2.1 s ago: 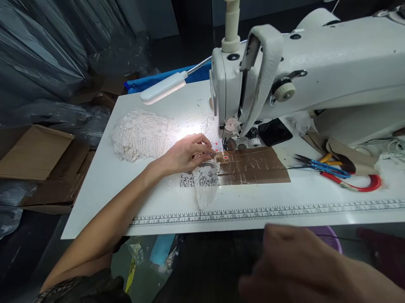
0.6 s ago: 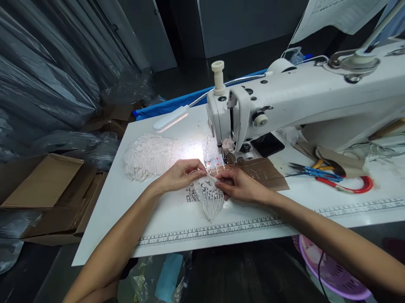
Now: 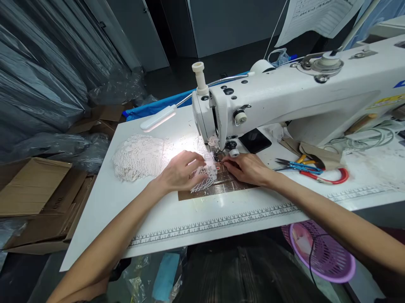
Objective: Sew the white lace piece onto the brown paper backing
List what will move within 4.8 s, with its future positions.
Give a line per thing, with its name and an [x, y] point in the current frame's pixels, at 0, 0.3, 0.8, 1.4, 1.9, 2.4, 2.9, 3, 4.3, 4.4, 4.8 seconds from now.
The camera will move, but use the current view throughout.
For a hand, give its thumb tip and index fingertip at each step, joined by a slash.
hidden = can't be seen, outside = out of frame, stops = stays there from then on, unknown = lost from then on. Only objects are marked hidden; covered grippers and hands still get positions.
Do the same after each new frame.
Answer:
white lace piece: [205, 172] [207, 165] [209, 168] [208, 165] stops
left hand: [209, 176]/[206, 167] [204, 174]/[205, 175] [208, 179]/[212, 178] [207, 173]/[212, 171] [212, 179]/[215, 178] [212, 179]/[218, 176] [208, 176]/[214, 174] [209, 177]/[215, 176] [211, 181]/[215, 179] [210, 180]/[215, 178] [208, 176]/[212, 173]
right hand: [225, 167]/[222, 166] [220, 169]/[214, 165] [226, 180]/[214, 178] [227, 176]/[217, 175] [228, 175]/[215, 171] [225, 173]/[214, 167] [228, 181]/[216, 180] [227, 182]/[216, 180] [229, 176]/[215, 173] [229, 177]/[215, 176] [225, 185]/[212, 180]

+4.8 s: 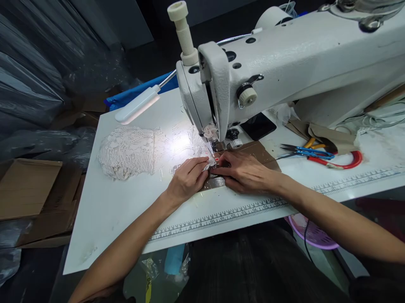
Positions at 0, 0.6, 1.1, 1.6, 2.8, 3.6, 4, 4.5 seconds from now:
left hand: [206, 170]/[211, 166] [211, 174]/[216, 172] [210, 174]/[216, 173] [216, 179]/[214, 170] [213, 170]/[213, 161] [212, 165]/[212, 154] stops
right hand: [225, 178]/[211, 173] [229, 170]/[213, 168] [229, 168]/[214, 165] [229, 173]/[215, 172] [229, 173]/[215, 172] [227, 169]/[215, 167] stops

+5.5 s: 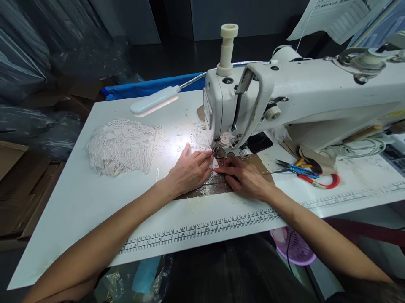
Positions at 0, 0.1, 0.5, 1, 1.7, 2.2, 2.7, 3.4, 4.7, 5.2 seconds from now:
white lace piece: [209, 156] [209, 155] [209, 155] [209, 153] [208, 152] [208, 152] [207, 150] stops
left hand: [212, 169]/[214, 161] [212, 169]/[214, 161] [212, 170]/[215, 162] [212, 169]/[216, 161] [212, 170]/[215, 162] [212, 171]/[215, 166] [212, 167]/[214, 162] [211, 160]/[210, 155] [211, 166]/[214, 167] [212, 165]/[214, 167]
right hand: [226, 176]/[214, 171] [226, 176]/[214, 172] [226, 176]/[214, 172] [225, 176]/[214, 172] [225, 177]/[214, 173] [226, 176]/[213, 172] [225, 175]/[213, 168] [232, 166]/[222, 157] [226, 175]/[216, 168] [229, 167]/[218, 158]

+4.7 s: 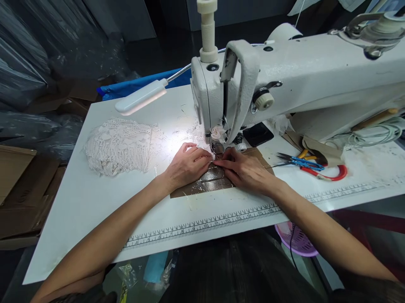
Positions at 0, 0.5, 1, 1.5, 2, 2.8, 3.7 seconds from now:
left hand: [209, 162]/[212, 163] [209, 162]/[212, 163] [210, 161]/[212, 164] [209, 161]/[211, 160] [206, 159]/[206, 153] [210, 158]/[206, 150] [211, 158]/[204, 148]
right hand: [224, 171]/[214, 164] [227, 163]/[215, 154] [230, 160]/[218, 156] [228, 161]/[218, 153] [215, 159]/[211, 154] [215, 159]/[209, 153] [212, 154]/[212, 153]

